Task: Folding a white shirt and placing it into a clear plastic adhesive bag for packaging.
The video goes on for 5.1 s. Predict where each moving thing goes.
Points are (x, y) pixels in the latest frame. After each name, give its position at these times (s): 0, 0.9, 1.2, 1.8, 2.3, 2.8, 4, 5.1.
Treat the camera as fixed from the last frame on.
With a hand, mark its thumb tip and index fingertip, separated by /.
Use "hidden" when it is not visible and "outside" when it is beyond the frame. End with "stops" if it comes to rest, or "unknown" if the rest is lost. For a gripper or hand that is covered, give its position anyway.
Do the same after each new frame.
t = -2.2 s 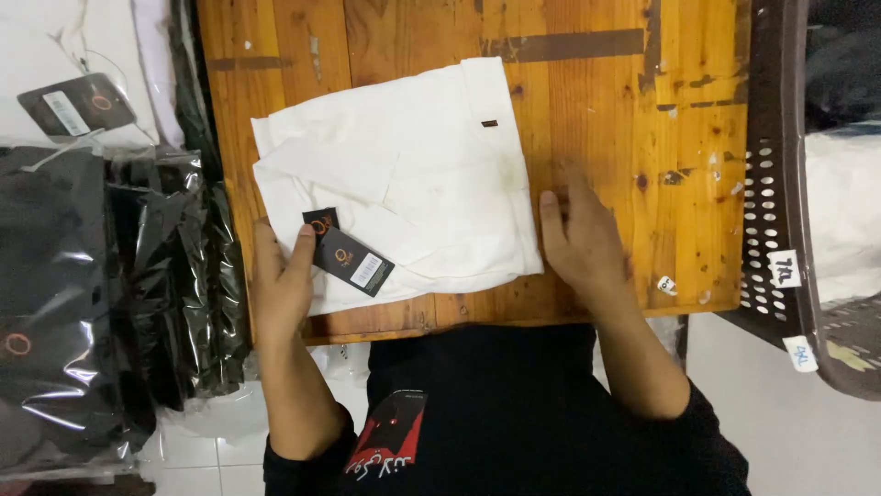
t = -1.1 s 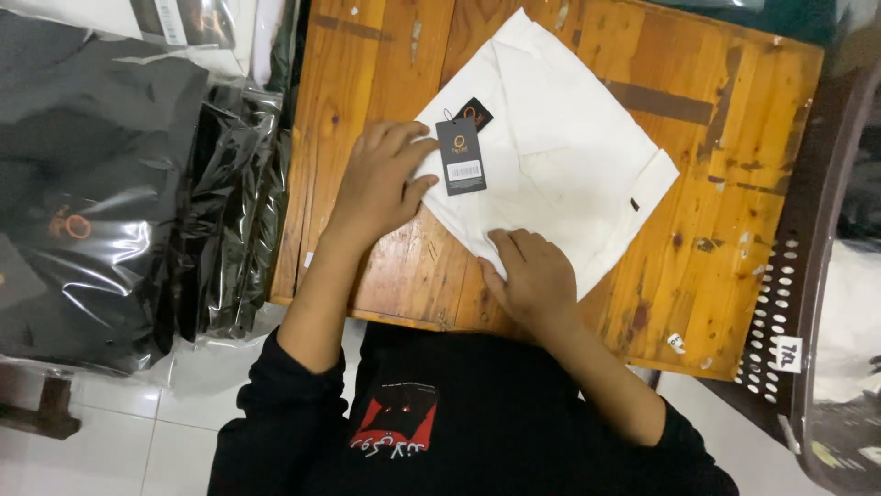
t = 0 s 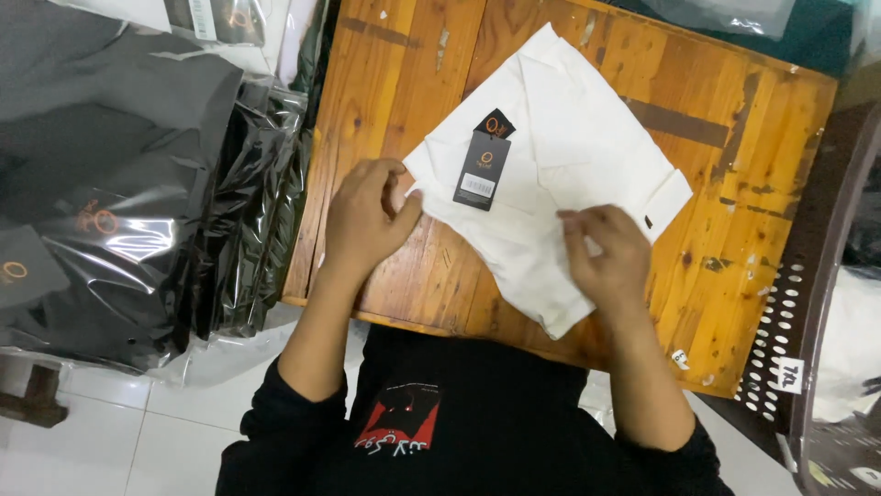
left hand: (418, 199)/(404, 177) (431, 155)/(409, 135) (451, 156)/(416, 117) (419, 161)/(425, 98) (473, 189)/(433, 129) (539, 220)/(546, 152) (501, 141)/(484, 86) (635, 25)/outside
right hand: (565, 220)/(561, 222) (587, 42)/(587, 48) (568, 111)/(583, 96) (521, 293)/(510, 280) (506, 313)/(515, 256) (683, 190)/(696, 167) (558, 250)/(590, 197) outside

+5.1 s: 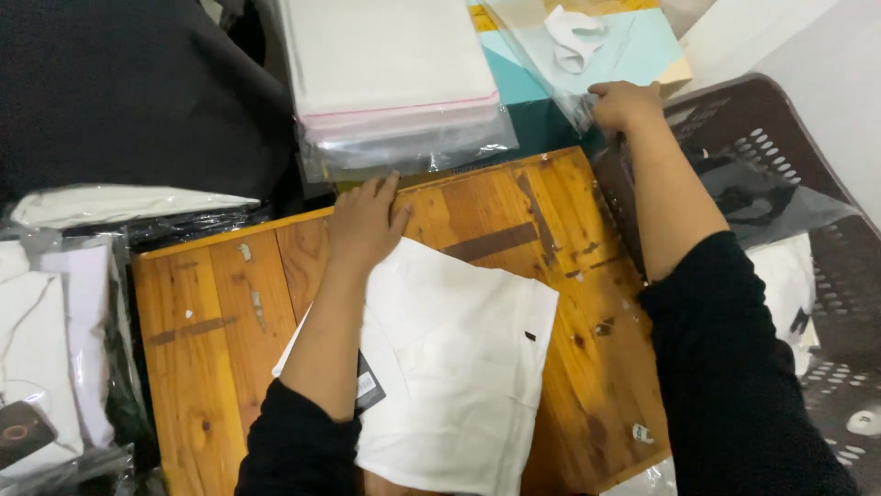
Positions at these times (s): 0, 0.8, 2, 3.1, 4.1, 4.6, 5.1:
white shirt with black hang tag: (440, 365) (440, 365) (440, 365) (440, 365) (440, 365) (438, 347) (463, 407)
clear plastic adhesive bag: (553, 52) (595, 96) (313, 381) (324, 439) (310, 434) (241, 420) (241, 355)
left hand: (409, 204)/(395, 173) (408, 196)/(403, 177) (329, 475)/(263, 463) (413, 488)/(393, 433) (416, 481)/(384, 436) (329, 453)/(313, 404) (326, 353)/(317, 312)
right hand: (607, 104)/(589, 91) (533, 168)/(541, 173) (436, 321)/(431, 325) (471, 388)/(463, 389) (453, 359)/(439, 367) (421, 308)/(444, 278) (474, 386)/(478, 356)

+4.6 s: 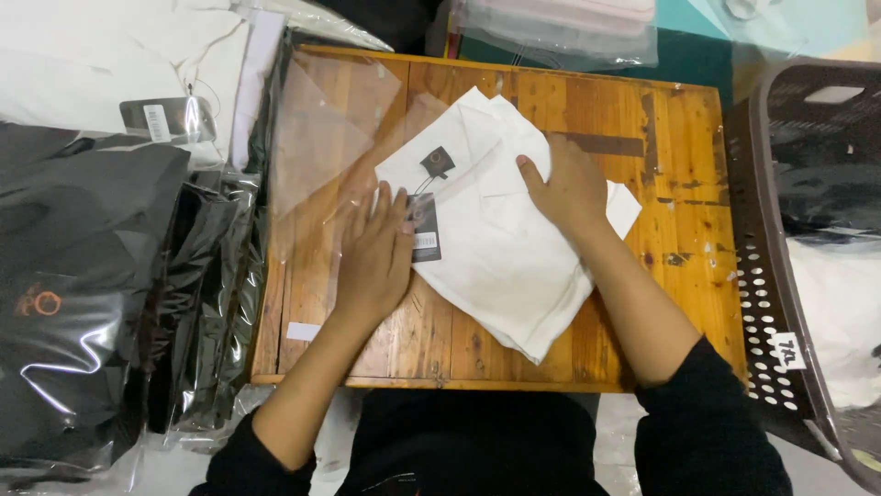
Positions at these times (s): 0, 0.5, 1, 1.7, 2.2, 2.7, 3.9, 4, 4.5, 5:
white shirt with black hang tag: (507, 223) (511, 281) (511, 273) (505, 261) (509, 255) (502, 267) (509, 263) (511, 257) (552, 246) (581, 250)
clear plastic adhesive bag: (361, 154) (365, 124) (374, 128) (368, 151) (367, 158) stops
left hand: (408, 228)/(403, 195) (425, 162)/(427, 130) (424, 179)/(424, 144) (423, 179)/(423, 147) (430, 178)/(418, 152) (399, 154)/(407, 141) (523, 261)/(522, 243) (491, 245)/(491, 221) (493, 314)/(500, 290) (513, 367)/(559, 341)
right hand: (517, 156)/(544, 145) (539, 245)/(551, 222) (546, 198)/(555, 183) (437, 302)/(433, 299) (386, 309)/(419, 268) (571, 252)/(558, 253) (512, 281)/(559, 249) (544, 257)/(584, 236) (612, 248)/(670, 229) (670, 268)/(728, 268)

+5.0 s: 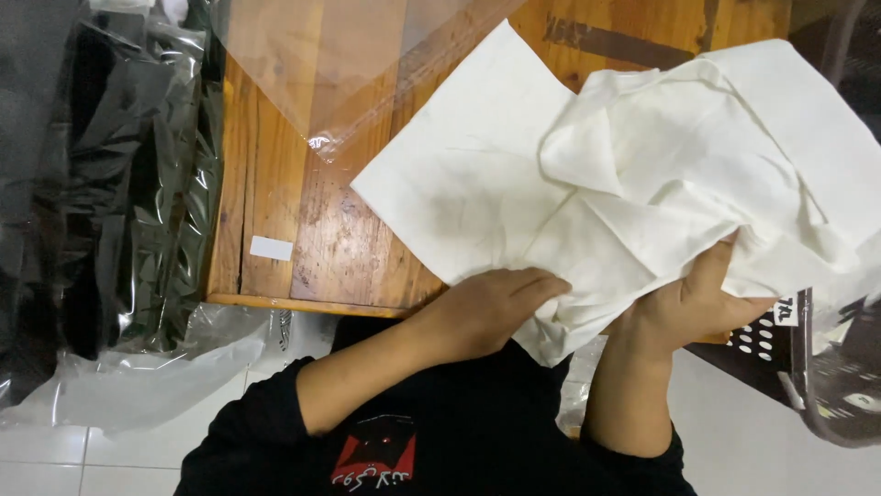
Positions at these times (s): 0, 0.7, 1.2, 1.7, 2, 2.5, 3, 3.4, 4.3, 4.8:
white shirt with black hang tag: (606, 186) (538, 204) (553, 196) (545, 212) (563, 205) (658, 213) (522, 178) (509, 187) (516, 194) (524, 199)
left hand: (509, 309)/(565, 287) (568, 132)/(587, 86) (615, 85)/(619, 100) (618, 94)/(625, 89) (587, 98)/(599, 97) (495, 176)/(499, 166) (374, 256)/(384, 250) (391, 291)/(385, 265) (410, 250)/(407, 192) (429, 222)/(457, 178)
right hand: (720, 219)/(795, 227) (565, 268)/(611, 307) (484, 283)/(511, 293) (466, 308)/(480, 278) (604, 291)/(672, 297) (630, 261)/(677, 266) (485, 205)/(479, 188) (428, 275)/(416, 190) (420, 318)/(402, 289) (506, 379)/(490, 334)

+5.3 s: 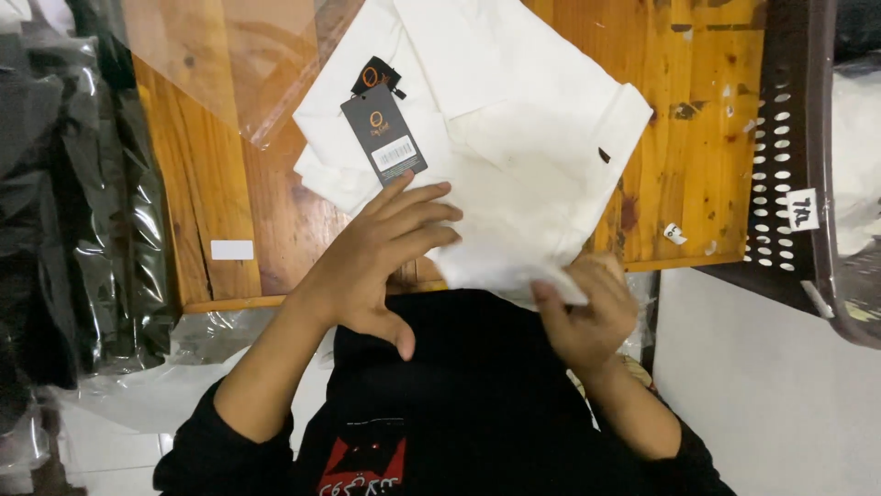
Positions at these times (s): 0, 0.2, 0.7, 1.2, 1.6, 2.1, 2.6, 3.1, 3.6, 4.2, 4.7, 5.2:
left hand: (428, 368)/(459, 242) (483, 278)/(457, 244) (502, 270)/(506, 201) (480, 275)/(464, 200) (482, 292)/(494, 244) (496, 281)/(487, 268) (494, 297)/(472, 272) (493, 282)/(492, 271) (530, 282)/(519, 278) (439, 263)/(446, 242) (440, 262)/(442, 243) (468, 294)/(472, 286)
right hand: (544, 279)/(555, 276) (546, 236)/(577, 210) (485, 299)/(501, 239) (536, 242)/(561, 208) (530, 291)/(546, 266) (525, 298)/(510, 300) (501, 308)/(511, 301) (515, 295)/(546, 286) (508, 307)/(516, 313) (508, 272)/(512, 248) (539, 242)/(529, 241) (513, 304)/(531, 290)

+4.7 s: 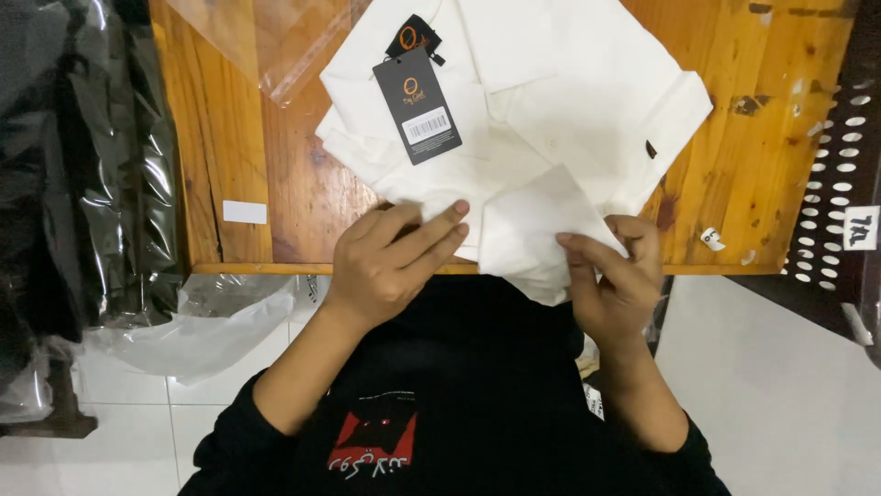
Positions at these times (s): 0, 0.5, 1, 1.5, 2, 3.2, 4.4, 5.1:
white shirt with black hang tag: (512, 127) (514, 127) (516, 128) (511, 116) (502, 118) (513, 120) (495, 114) (495, 85)
clear plastic adhesive bag: (273, 34) (273, 34) (273, 34) (273, 34) (273, 34) outside outside outside
left hand: (464, 249)/(467, 228) (490, 285)/(495, 277) (524, 253)/(501, 268) (518, 294)/(530, 245) (520, 300)/(531, 238) outside (390, 15)/outside (399, 32)/outside
right hand: (570, 236)/(560, 234) (535, 298)/(554, 284) (513, 303)/(526, 306) (530, 251)/(574, 215) (547, 226)/(551, 196) outside outside outside

